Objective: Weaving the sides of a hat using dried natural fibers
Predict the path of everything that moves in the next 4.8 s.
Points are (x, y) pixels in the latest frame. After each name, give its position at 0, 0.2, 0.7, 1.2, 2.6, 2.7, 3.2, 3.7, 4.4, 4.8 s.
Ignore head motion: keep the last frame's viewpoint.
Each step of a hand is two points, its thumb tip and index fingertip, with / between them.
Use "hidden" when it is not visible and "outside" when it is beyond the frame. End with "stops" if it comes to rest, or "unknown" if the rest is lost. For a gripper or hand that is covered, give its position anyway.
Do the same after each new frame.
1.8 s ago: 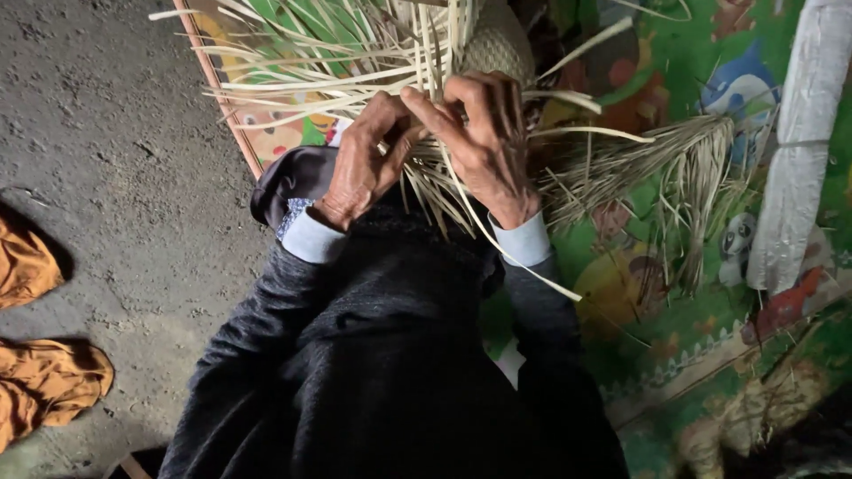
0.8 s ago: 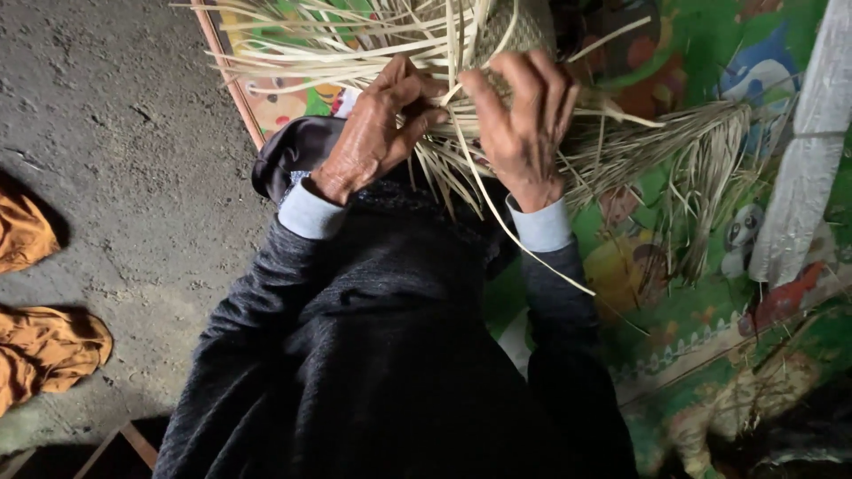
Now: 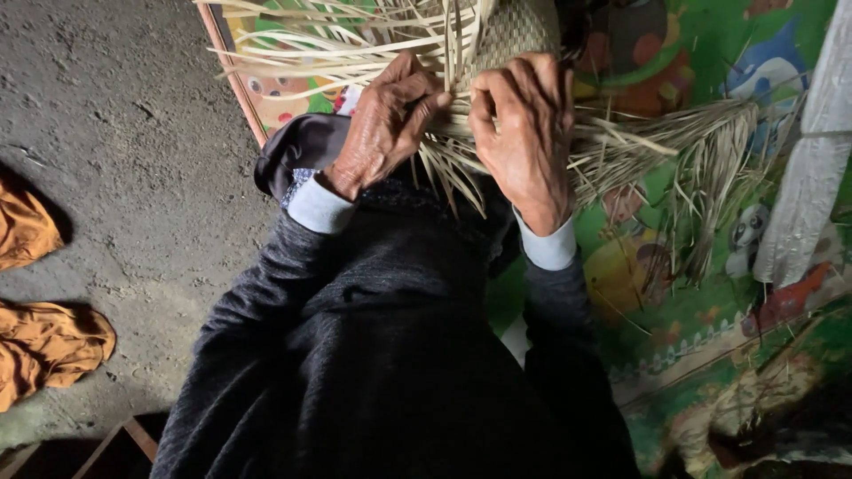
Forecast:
partly woven straw hat: (482, 48) (482, 52) (478, 48) (478, 43) (493, 38) (493, 33) (488, 31) (485, 33) (479, 40) (481, 43)
left hand: (449, 102)/(438, 112) (451, 96)/(437, 117) (439, 86)/(417, 119) (450, 108)/(434, 110) (452, 115)/(448, 95) (449, 110)/(443, 102) (451, 115)/(454, 89) (457, 111)/(453, 100) (446, 88)/(432, 106) (445, 86)/(433, 100)
right hand: (482, 92)/(481, 87) (522, 73)/(519, 75) (469, 83)/(471, 76) (460, 86)/(463, 84) (472, 91)/(472, 89) (470, 90)/(475, 89) (469, 88)/(474, 89) (472, 94)/(478, 91) (536, 43)/(538, 50) (521, 121)/(537, 23)

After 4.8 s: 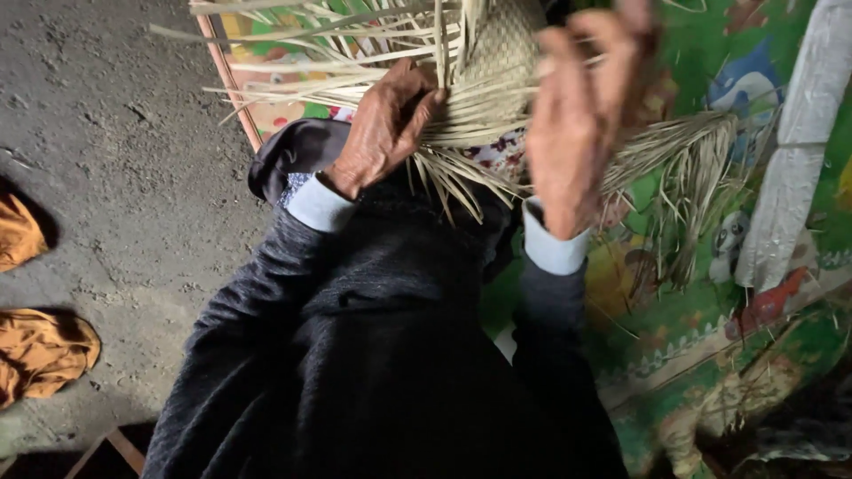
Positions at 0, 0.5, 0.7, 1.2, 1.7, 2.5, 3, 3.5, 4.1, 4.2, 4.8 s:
partly woven straw hat: (477, 56) (481, 40) (482, 44) (481, 56) (487, 57) (489, 38) (488, 48) (492, 56) (489, 49) (489, 49) (474, 61)
left hand: (442, 96)/(430, 110) (433, 100)/(448, 81) (438, 98)/(439, 87) (431, 101)/(433, 92) (442, 101)/(437, 101) (447, 108)/(446, 105) (446, 113)/(440, 107) (444, 109)/(435, 102) (451, 118)/(440, 105) (451, 119)/(442, 109) (451, 128)/(436, 127)
right hand: (517, 131)/(532, 39) (442, 91)/(452, 78) (442, 99)/(452, 95) (432, 138)/(438, 138) (462, 126)/(461, 100) (458, 85)/(461, 69) (470, 98)/(476, 84) (451, 124)/(457, 87) (449, 92)/(460, 95) (448, 92)/(461, 96) (459, 8)/(468, 15)

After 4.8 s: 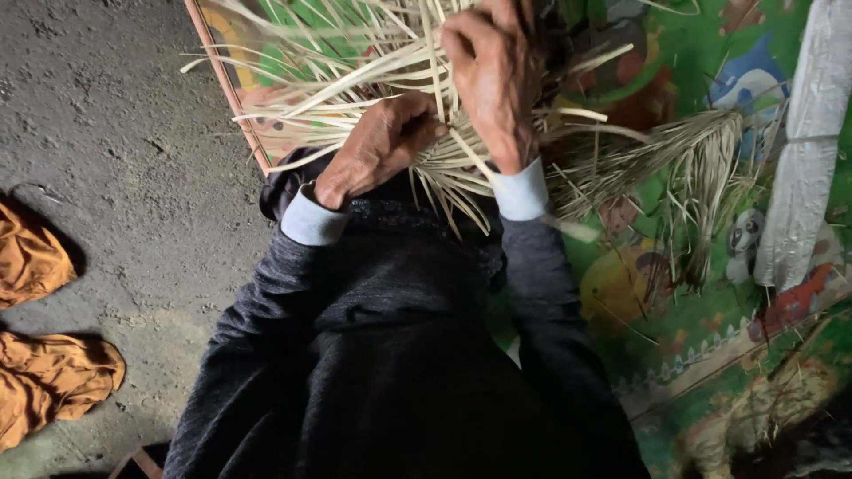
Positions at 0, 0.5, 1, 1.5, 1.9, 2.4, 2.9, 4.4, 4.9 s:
partly woven straw hat: (459, 73) (482, 52) (482, 69) (435, 52) (499, 65) (487, 75) (479, 73) (497, 71) (473, 84)
left hand: (443, 139)/(428, 139) (438, 134)/(432, 125) (430, 137)/(422, 133) (358, 160)/(338, 124) (204, 170)/(176, 87) (443, 129)/(451, 113) (434, 123)/(431, 127) (458, 126)/(443, 132) (451, 125)/(427, 142)
right hand: (441, 25)/(450, 31) (462, 88)/(479, 87) (445, 136)/(445, 133) (426, 120)/(425, 120) (462, 112)/(469, 107) (445, 127)/(452, 127) (456, 133)/(448, 125) (467, 111)/(478, 126) (493, 108)/(501, 84)

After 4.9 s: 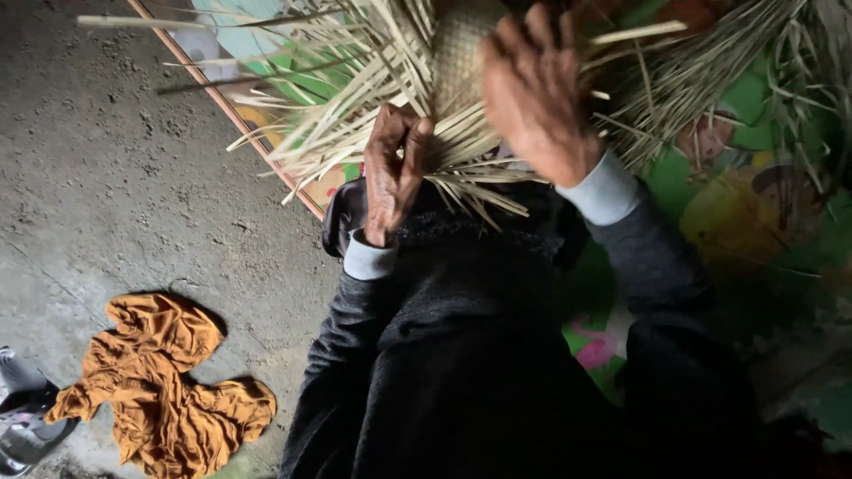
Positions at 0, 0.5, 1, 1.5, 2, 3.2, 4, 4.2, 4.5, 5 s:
partly woven straw hat: (453, 69) (453, 78) (452, 58) (452, 51) (454, 49) (451, 66) (456, 69) (450, 55) stops
left hand: (431, 124)/(420, 146) (404, 130)/(419, 129) (417, 105)/(421, 130) (427, 126)/(429, 119) (429, 124)/(431, 118) (420, 122)/(422, 121) (428, 133)/(426, 134) (423, 138)/(424, 134) (424, 142)/(428, 127) (429, 135)/(422, 129)
right hand: (496, 77)/(492, 50) (520, 36)/(487, 31) (441, 108)/(440, 93) (441, 106)/(440, 98) (430, 104)/(439, 108) (440, 185)/(430, 184) (467, 139)/(438, 133) (433, 102)/(396, 110) (422, 102)/(406, 97) (416, 104)/(402, 99)

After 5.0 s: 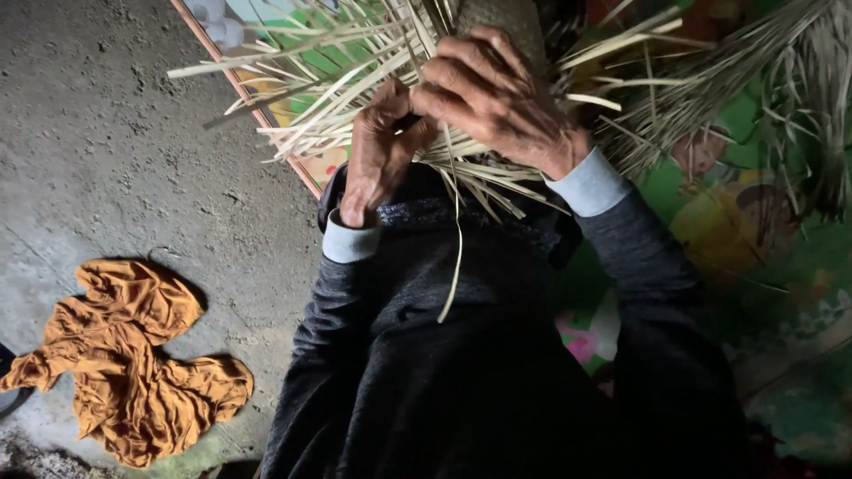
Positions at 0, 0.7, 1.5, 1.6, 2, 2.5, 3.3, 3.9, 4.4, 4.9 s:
partly woven straw hat: (473, 37) (473, 44) (475, 45) (475, 45) (474, 45) (475, 43) (478, 40) (476, 41) (481, 46) (482, 60)
left hand: (442, 125)/(437, 118) (442, 121)/(439, 118) (446, 109)/(440, 115) (445, 109)/(438, 101) (439, 104)/(435, 114) (438, 105)/(434, 109) (449, 123)/(439, 92) (439, 116)/(437, 100) (446, 122)/(444, 126) (438, 115)/(436, 110)
right hand: (433, 91)/(421, 85) (457, 96)/(440, 88) (470, 85)/(470, 94) (468, 84)/(468, 93) (474, 90)/(470, 74) (444, 104)/(446, 80) (438, 91)/(445, 89) (434, 92)/(438, 91) (426, 87)/(423, 80) (463, 118)/(441, 109)

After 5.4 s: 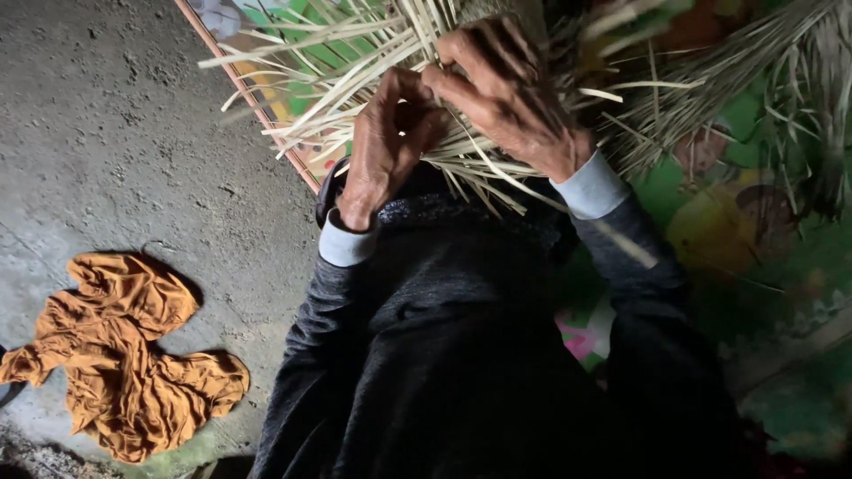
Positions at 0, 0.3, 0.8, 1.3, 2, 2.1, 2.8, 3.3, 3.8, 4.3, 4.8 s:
left hand: (445, 116)/(429, 100) (438, 113)/(429, 97) (441, 111)/(428, 95) (436, 113)/(426, 94) (443, 116)/(437, 107) (443, 117)/(435, 107) (447, 107)/(437, 102) (444, 105)/(435, 93) (435, 92)/(433, 92) (442, 99)/(432, 85) (440, 104)/(433, 106)
right hand: (443, 71)/(438, 68) (425, 77)/(418, 62) (437, 74)/(421, 61) (426, 89)/(439, 87) (443, 60)/(430, 55) (456, 65)/(431, 53) (470, 74)/(477, 76) (471, 83)/(480, 88) (470, 76)/(479, 82) (477, 71)/(486, 76) (484, 71)/(490, 76)

